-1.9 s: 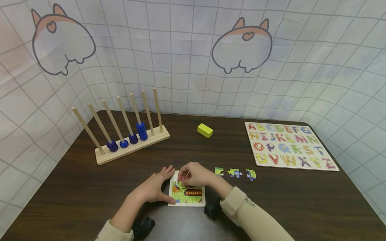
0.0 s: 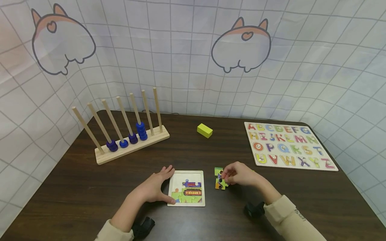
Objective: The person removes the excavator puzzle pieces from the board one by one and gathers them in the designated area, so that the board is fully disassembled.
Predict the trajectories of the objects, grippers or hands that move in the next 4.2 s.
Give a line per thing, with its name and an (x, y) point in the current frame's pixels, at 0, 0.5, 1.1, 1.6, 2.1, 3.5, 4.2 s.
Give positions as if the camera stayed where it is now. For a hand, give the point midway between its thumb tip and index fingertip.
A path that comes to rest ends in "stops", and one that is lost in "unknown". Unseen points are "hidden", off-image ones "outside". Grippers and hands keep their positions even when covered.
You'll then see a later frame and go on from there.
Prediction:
right hand: (222, 178) (222, 179) (219, 178) (204, 180) (191, 183) stops

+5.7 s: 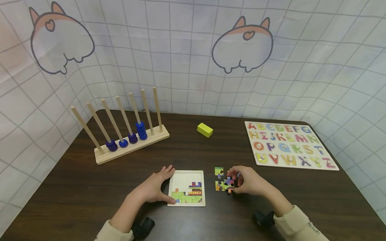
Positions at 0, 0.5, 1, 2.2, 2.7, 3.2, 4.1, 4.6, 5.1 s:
purple excavator cab puzzle piece: (229, 183) (236, 186) (237, 186) hidden hidden (236, 186) stops
purple excavator body puzzle piece: (196, 186) (196, 186) (196, 186) (196, 186) (196, 186) (196, 186) (196, 185) (201, 184) (215, 183)
right hand: (228, 181) (235, 183) (236, 184) (211, 180) (198, 183) (195, 187) (194, 185) (200, 184) (214, 182)

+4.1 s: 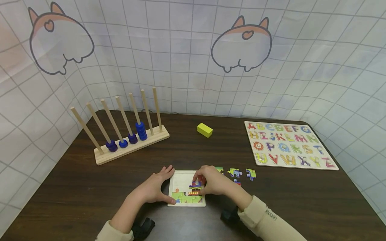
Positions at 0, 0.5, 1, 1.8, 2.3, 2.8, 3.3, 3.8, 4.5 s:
purple excavator body puzzle piece: (196, 185) (202, 184) (216, 183) (244, 181) (252, 185) stops
right hand: (195, 185) (200, 184) (214, 182) (242, 180) (249, 184) (249, 185) (248, 185) (239, 184) (210, 185)

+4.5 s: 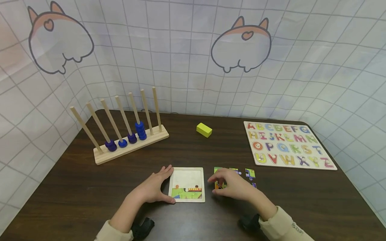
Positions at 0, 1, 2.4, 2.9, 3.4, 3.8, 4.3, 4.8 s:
green puzzle piece with blue patch: (177, 193) (177, 193) (177, 193) (183, 193) (204, 194) (218, 202) (221, 203) (221, 203)
right hand: (209, 185) (180, 188) (180, 187) (185, 187) (205, 189) (218, 195) stops

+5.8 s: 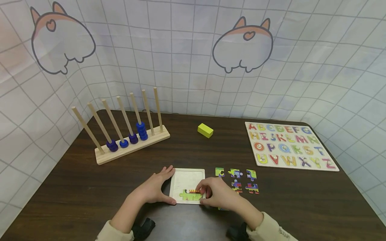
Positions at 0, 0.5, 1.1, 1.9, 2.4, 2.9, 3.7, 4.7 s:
green puzzle piece with side tabs: (188, 196) (188, 196) (188, 195) (188, 196) (188, 196) (192, 195) (226, 195) (239, 205)
right hand: (197, 194) (189, 193) (190, 193) (191, 194) (192, 192) (196, 191) (229, 192) (242, 202)

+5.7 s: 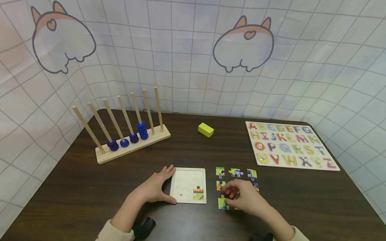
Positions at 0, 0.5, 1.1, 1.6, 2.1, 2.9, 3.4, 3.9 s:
green puzzle piece with orange track: (198, 194) (198, 194) (198, 194) (198, 194) (198, 194) (219, 193) (238, 196) hidden
right hand: (222, 194) (204, 191) (198, 192) (199, 193) (198, 192) (218, 190) (236, 192) unknown

